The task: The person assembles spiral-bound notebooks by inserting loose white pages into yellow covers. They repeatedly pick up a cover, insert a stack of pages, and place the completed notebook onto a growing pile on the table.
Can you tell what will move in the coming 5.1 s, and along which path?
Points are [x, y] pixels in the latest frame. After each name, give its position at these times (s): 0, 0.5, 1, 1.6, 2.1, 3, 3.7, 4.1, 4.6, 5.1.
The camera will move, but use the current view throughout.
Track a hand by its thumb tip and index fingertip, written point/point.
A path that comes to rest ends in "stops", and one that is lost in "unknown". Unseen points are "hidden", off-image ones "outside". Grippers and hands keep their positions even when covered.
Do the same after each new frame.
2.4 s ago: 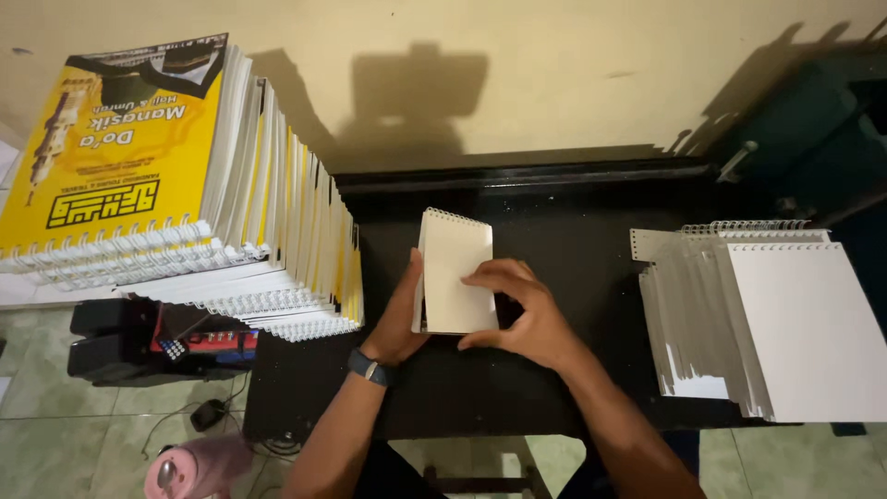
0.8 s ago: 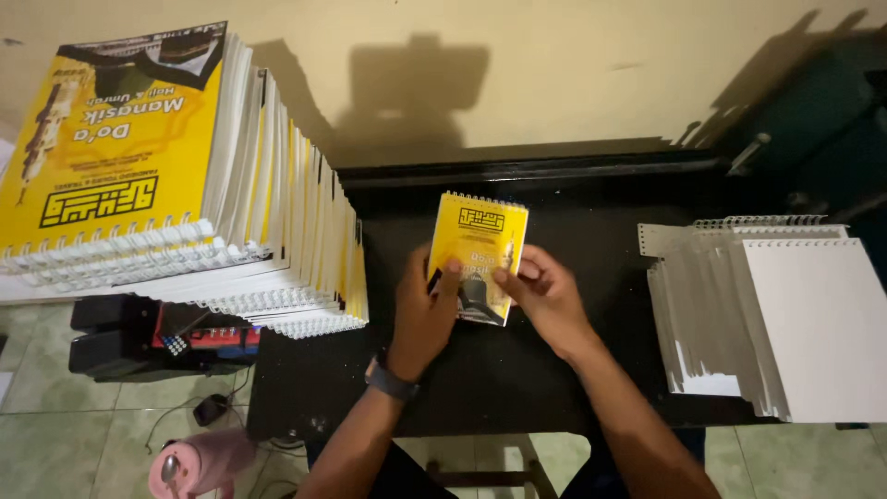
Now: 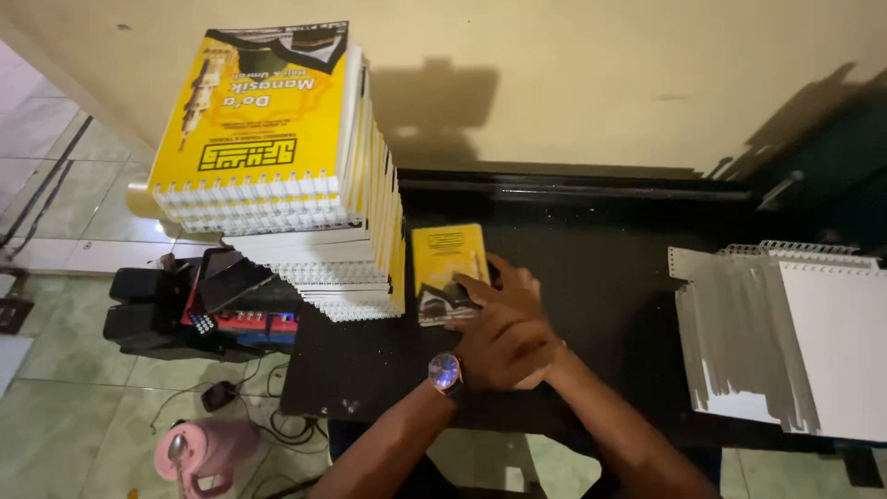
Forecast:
yellow-covered spiral notebook: [843, 349] [843, 349] [843, 349] [728, 381] [558, 309] [554, 303] [558, 322] [558, 329] [558, 322] [555, 309]
left hand: [553, 371]/[546, 347] [452, 339]/[459, 296] [532, 311]/[536, 295] [541, 313]/[548, 295] [558, 272]/[547, 257] [555, 268]/[541, 254] [557, 272]/[550, 278] [549, 276]/[551, 289] [542, 273]/[547, 278] [526, 262]/[540, 264]
right hand: [461, 324]/[457, 270] [439, 312]/[469, 261] unknown

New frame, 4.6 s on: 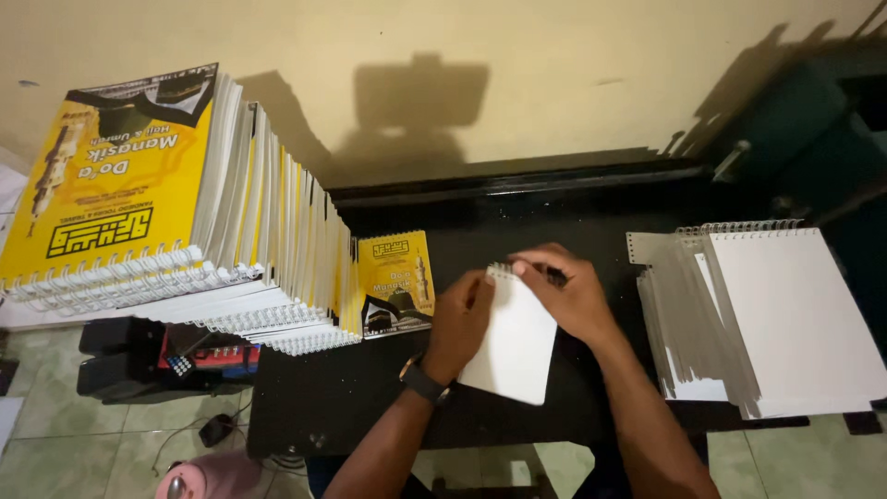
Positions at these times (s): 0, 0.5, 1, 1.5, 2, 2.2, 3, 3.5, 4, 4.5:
yellow-covered spiral notebook: [511, 334] [506, 321] [508, 319] [508, 309] [506, 268] [508, 245] stops
left hand: [490, 286]/[499, 289] [471, 277]/[488, 276] [481, 272]/[482, 265] [507, 352]/[508, 332] [488, 335]/[496, 316] [484, 301]/[495, 279] [494, 293]/[495, 277] [492, 300]/[492, 277] [492, 296]/[494, 275] [494, 302]/[490, 267]
right hand: [517, 279]/[515, 270] [526, 279]/[522, 268] [524, 277]/[521, 269] [522, 288]/[528, 248] [533, 333]/[528, 310] [532, 299]/[526, 278] [531, 294]/[530, 273] [531, 299]/[531, 276] [532, 297]/[530, 273] [530, 271]/[551, 253]

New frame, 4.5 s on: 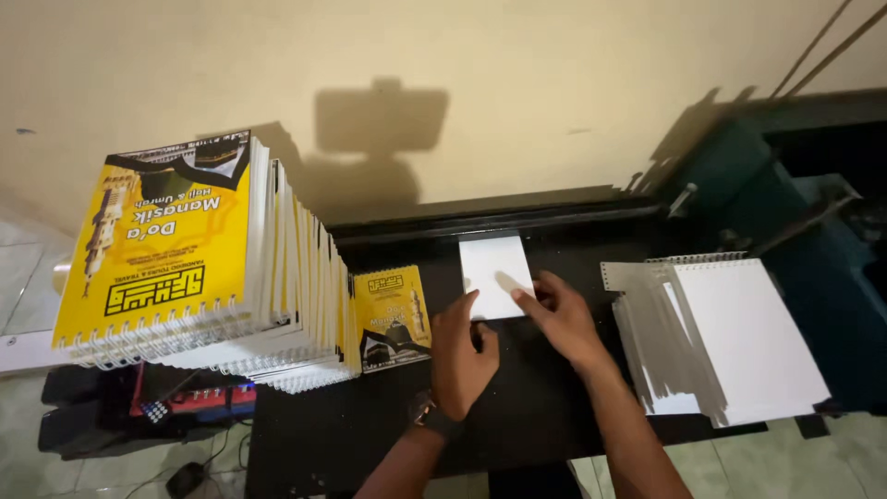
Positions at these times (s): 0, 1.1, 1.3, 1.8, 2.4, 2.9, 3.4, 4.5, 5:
yellow-covered spiral notebook: [496, 276] [539, 317] [541, 322] [536, 324] [538, 322] [538, 317] [551, 310] [495, 317] [505, 348]
left hand: [486, 331]/[481, 298] [491, 312]/[487, 301] [496, 321]/[489, 310] [495, 325]/[490, 309] [491, 318]/[489, 307] [490, 310]/[488, 301] [496, 320]/[495, 310] [484, 305]/[517, 310] [508, 345]/[534, 357]
right hand: [518, 301]/[534, 282] [554, 327]/[572, 323] [557, 326]/[574, 327] [552, 329]/[573, 334] [555, 326]/[574, 333] [554, 324]/[573, 329] [563, 314]/[578, 317] [538, 347]/[550, 321] [552, 325]/[557, 310]

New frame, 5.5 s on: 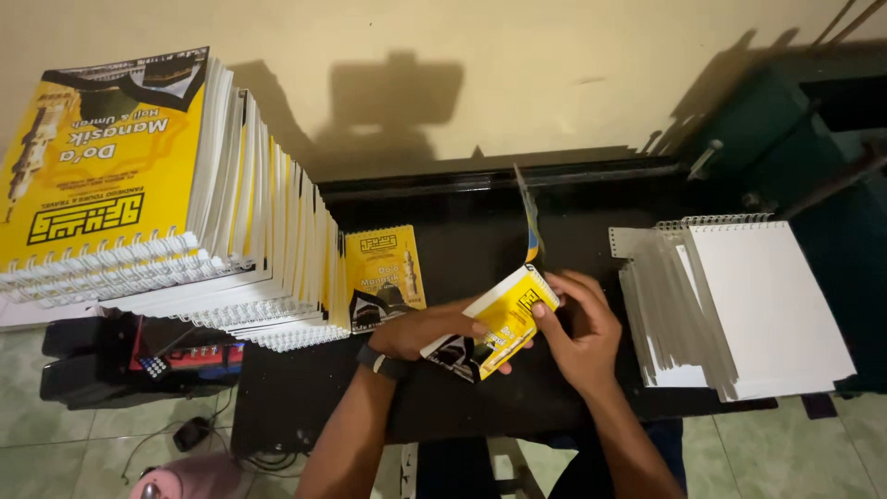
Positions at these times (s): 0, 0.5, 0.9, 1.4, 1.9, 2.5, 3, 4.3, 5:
yellow-covered spiral notebook: [495, 324] [498, 327] [503, 329] [507, 331] [508, 315] [484, 263] [382, 278] stops
spiral notebook with white page outward: [769, 304] [769, 304] [769, 304] [769, 304] [769, 304] [769, 304] [769, 304] [769, 304] [554, 324]
left hand: [487, 337]/[524, 317] [486, 337]/[514, 319] [493, 342]/[531, 333] [490, 350]/[526, 346] [495, 316]/[529, 325] [533, 383]/[521, 401] [532, 395]/[529, 416] [540, 365]/[542, 373] [519, 319]/[528, 280]
right hand: [536, 310]/[550, 282] [542, 314]/[548, 285] [584, 287]/[567, 269] [574, 299]/[566, 305] [582, 314]/[545, 303] [521, 235]/[504, 248] [390, 305]/[414, 255] [633, 297]/[734, 244] [587, 352]/[589, 318]

